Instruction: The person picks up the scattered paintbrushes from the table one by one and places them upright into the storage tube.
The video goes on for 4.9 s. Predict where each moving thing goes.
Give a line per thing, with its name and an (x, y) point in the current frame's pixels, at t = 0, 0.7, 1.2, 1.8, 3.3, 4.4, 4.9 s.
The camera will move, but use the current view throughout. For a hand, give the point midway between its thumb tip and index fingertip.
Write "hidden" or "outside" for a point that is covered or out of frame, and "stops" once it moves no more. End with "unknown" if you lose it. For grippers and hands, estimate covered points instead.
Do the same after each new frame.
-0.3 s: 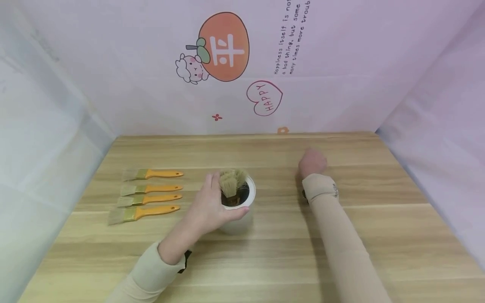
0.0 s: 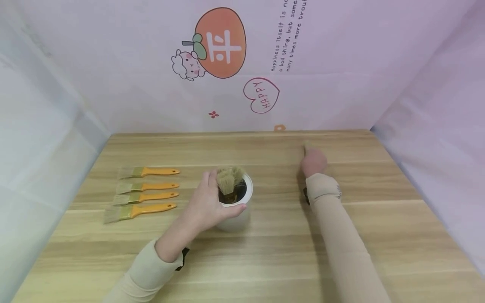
orange-handled paintbrush: (308, 153) (316, 155) (320, 155) (309, 149) (245, 164) (232, 194) (232, 194)
right hand: (313, 156) (318, 162) (321, 162) (310, 150) (246, 169) (249, 170) (250, 182)

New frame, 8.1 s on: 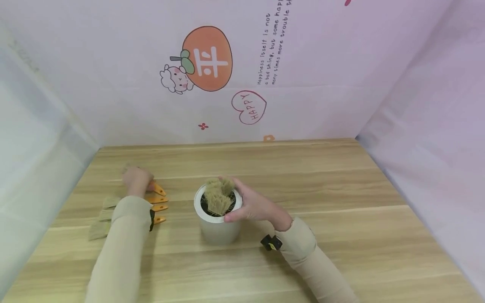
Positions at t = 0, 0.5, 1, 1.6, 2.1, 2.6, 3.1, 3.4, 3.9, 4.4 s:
orange-handled paintbrush: (149, 183) (150, 154) (174, 149) (189, 162) (200, 170) (207, 173) (204, 185) stops
left hand: (148, 176) (161, 160) (188, 158) (201, 173) (210, 180) (214, 186) (207, 190) (206, 191) (199, 189) (162, 191)

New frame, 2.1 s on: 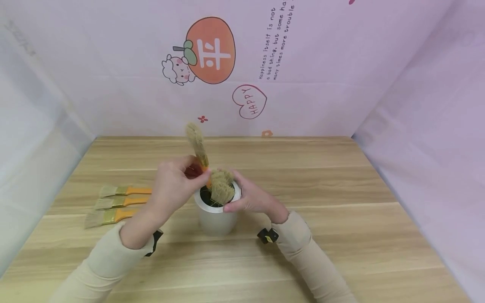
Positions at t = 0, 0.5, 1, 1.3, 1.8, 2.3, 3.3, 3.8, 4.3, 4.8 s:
orange-handled paintbrush: (202, 162) (208, 165) (205, 177) stops
orange-handled paintbrush: (131, 191) (131, 191) (131, 191) (131, 191) (131, 191) (131, 191) (130, 188) (131, 187) (133, 179) (149, 154)
left hand: (212, 172) (215, 178) (208, 182) (207, 183) (200, 181) (162, 182) (127, 187) (133, 185) (137, 176) (157, 149)

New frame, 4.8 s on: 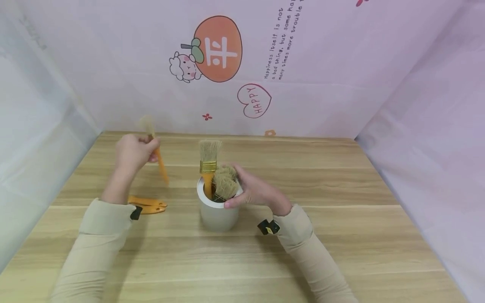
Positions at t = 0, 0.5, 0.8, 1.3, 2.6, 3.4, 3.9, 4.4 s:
orange-handled paintbrush: (155, 149) (195, 135) (203, 142) (207, 159) (209, 182) (213, 182) stops
left hand: (163, 145) (202, 129) (210, 138) (215, 154) (207, 183) (128, 202) (132, 205) (136, 206)

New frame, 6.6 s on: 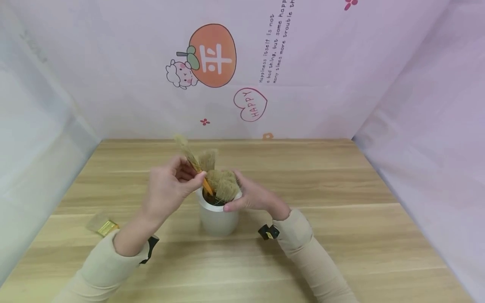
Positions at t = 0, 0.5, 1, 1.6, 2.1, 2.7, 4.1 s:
orange-handled paintbrush: (197, 168) (215, 191) stops
orange-handled paintbrush: (113, 230) (113, 230) (113, 230) (113, 230) (116, 234) (119, 238) (185, 174)
left hand: (204, 175) (209, 193) (207, 195) (202, 188) unknown

